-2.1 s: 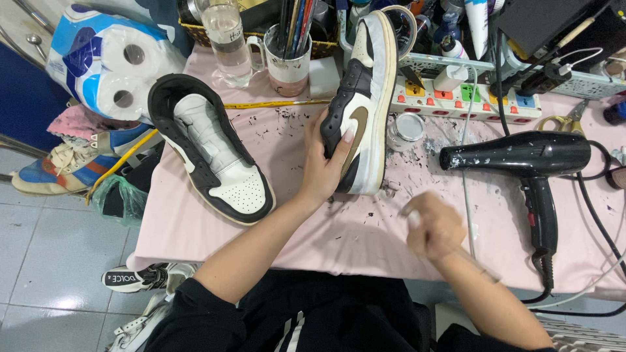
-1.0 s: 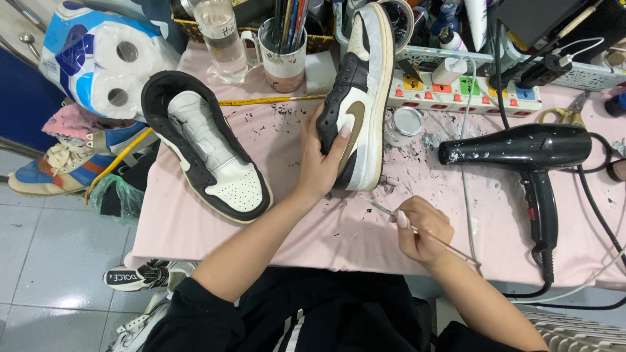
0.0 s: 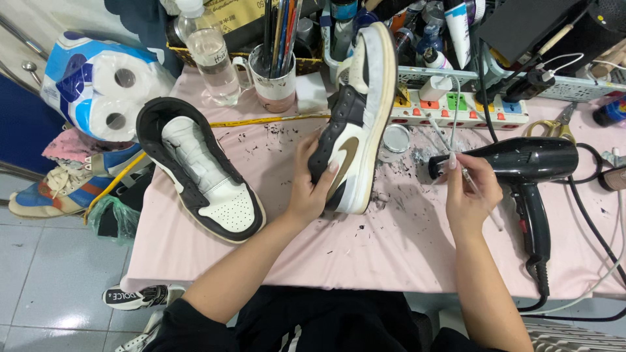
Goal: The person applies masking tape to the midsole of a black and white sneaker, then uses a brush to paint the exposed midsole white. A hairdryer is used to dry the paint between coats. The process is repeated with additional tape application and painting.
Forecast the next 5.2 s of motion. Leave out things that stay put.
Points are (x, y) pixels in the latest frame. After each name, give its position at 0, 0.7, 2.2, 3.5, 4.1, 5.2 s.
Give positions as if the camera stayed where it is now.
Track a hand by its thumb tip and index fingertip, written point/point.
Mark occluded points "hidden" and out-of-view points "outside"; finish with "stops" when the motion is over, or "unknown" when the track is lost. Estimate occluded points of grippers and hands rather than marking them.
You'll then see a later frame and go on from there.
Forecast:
black and white sneaker with brown swoosh: (356, 121) (351, 121) (343, 127) stops
thin paintbrush: (466, 173) (401, 180) stops
black hair dryer: (518, 161) (518, 161) (484, 135) (488, 203) (471, 217) (473, 235)
left hand: (335, 164)/(325, 135) (331, 159)/(318, 134) (325, 156)/(314, 131) stops
right hand: (453, 161)/(456, 158) (442, 178)/(440, 163) (500, 188)/(524, 179) (539, 214)/(542, 212) (523, 231)/(530, 230) (535, 234)/(539, 226)

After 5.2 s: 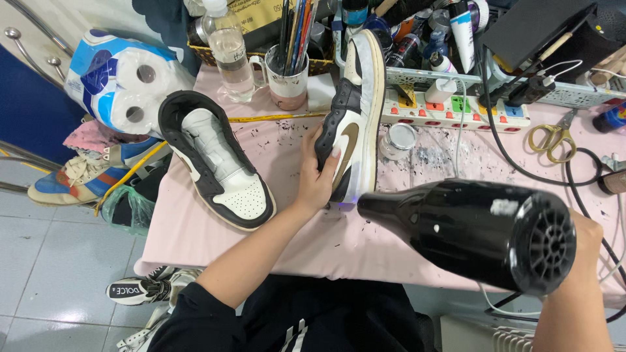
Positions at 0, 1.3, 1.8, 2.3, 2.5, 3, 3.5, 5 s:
black hair dryer: (474, 232) (488, 224) (480, 237) (491, 218) (492, 210) (473, 244) (490, 216) (501, 178)
left hand: (336, 151)/(328, 125) (338, 150)/(329, 127) (338, 151)/(330, 129) (338, 152)/(332, 130) (339, 152)/(331, 130) (339, 153)/(333, 130) (339, 154)/(333, 131) (333, 148)/(333, 137)
right hand: (533, 230)/(537, 222) (589, 215)/(569, 214) (546, 223)/(541, 219) (576, 213)/(563, 208) (565, 205)/(556, 204) (527, 226)/(527, 220) (561, 206)/(553, 205) (518, 185)/(534, 171)

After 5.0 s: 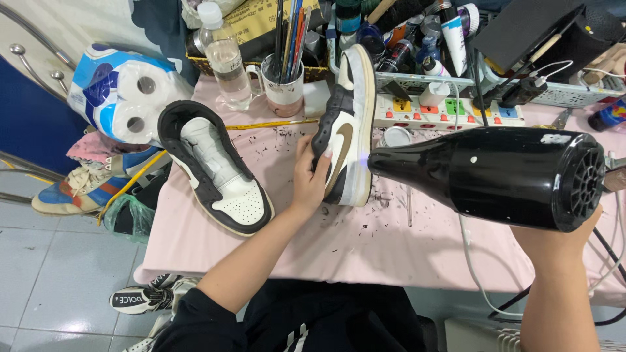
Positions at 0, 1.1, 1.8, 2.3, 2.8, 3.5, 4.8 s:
black hair dryer: (494, 176) (486, 169) (466, 223) (482, 193) (476, 189) (473, 194) (480, 197)
left hand: (329, 151)/(329, 140) (329, 148)/(320, 126) stops
right hand: (511, 182)/(526, 168) (507, 177)/(521, 166) (522, 212)/(527, 210) (527, 195)/(531, 194) (521, 195)/(523, 192) (512, 203)/(517, 196) (514, 204)/(524, 197)

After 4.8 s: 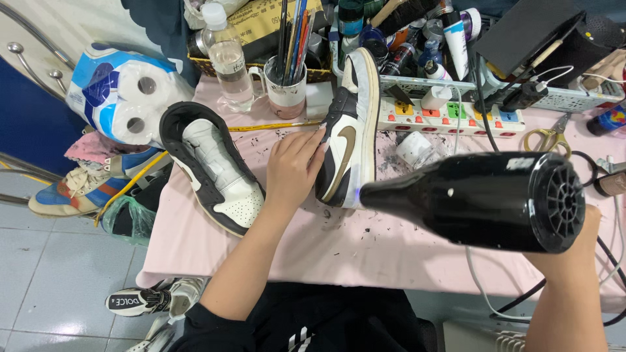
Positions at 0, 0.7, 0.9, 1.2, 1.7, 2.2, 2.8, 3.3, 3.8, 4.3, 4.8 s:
black hair dryer: (481, 200) (542, 138) (510, 145) (505, 159) stops
roll of masking tape: hidden hidden hidden hidden hidden hidden hidden (398, 108) (418, 151) (393, 186) (409, 201)
small jar of white paint: (414, 150) (414, 150) (414, 150) (414, 150) (414, 150) (391, 149) (393, 143) stops
left hand: (324, 148)/(321, 130) (323, 148)/(322, 130) (324, 148)/(322, 129) (322, 148)/(321, 130) (320, 152)/(320, 131) (317, 151)/(316, 132) (315, 149)/(304, 143) (310, 144)/(312, 134) (318, 143)/(319, 136) (377, 202)/(373, 162) (405, 249)/(393, 210)
right hand: (514, 208)/(524, 201) (525, 181)/(535, 186) (504, 182)/(528, 174) (477, 176)/(509, 163) (394, 179)/(432, 141) (399, 168)/(385, 134) (373, 121)/(368, 109) (403, 106)/(411, 100) (434, 146)/(437, 125) (410, 194)/(408, 160) (423, 197)/(422, 198)

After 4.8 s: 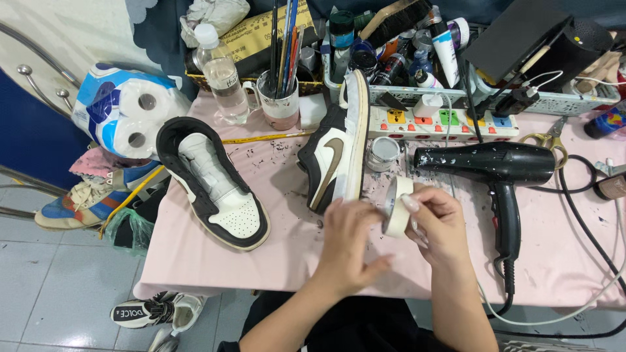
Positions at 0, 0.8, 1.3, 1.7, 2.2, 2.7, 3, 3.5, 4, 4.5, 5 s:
roll of masking tape: (397, 206) (386, 233) (371, 247) (365, 251) stops
left hand: (392, 254)/(379, 216) (395, 261)/(393, 255) (377, 243)/(377, 246) (368, 243)/(367, 253) stops
right hand: (411, 203)/(409, 203) (413, 168)/(413, 163) (381, 173)/(380, 164) (374, 182)/(375, 166) (371, 180)/(376, 165) (371, 179)/(374, 166) (370, 180)/(373, 166) (368, 178)/(372, 166) stops

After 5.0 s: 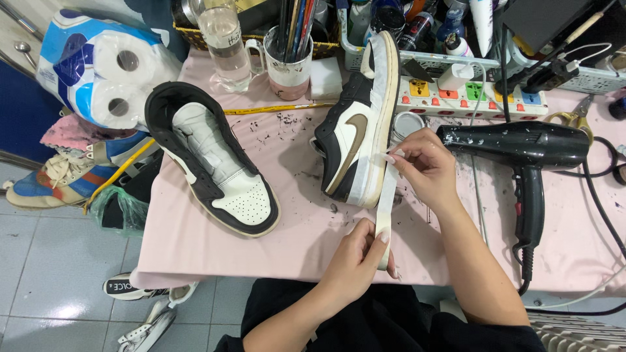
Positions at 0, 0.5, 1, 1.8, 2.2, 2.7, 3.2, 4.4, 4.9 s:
left hand: (386, 235)/(383, 247) (386, 235)/(383, 247) (386, 235)/(382, 246) (386, 234)/(383, 246) (386, 234)/(383, 247) (386, 234)/(384, 245) (387, 236)/(384, 248) (386, 241)/(388, 248) (353, 208)/(326, 181)
right hand: (392, 158)/(397, 152) (389, 159)/(396, 153) (389, 159)/(394, 150) (390, 150)/(390, 145) (392, 151)/(390, 143) (390, 152)/(389, 141) (389, 152)/(397, 136) (387, 200)/(391, 188) (385, 209)/(383, 206)

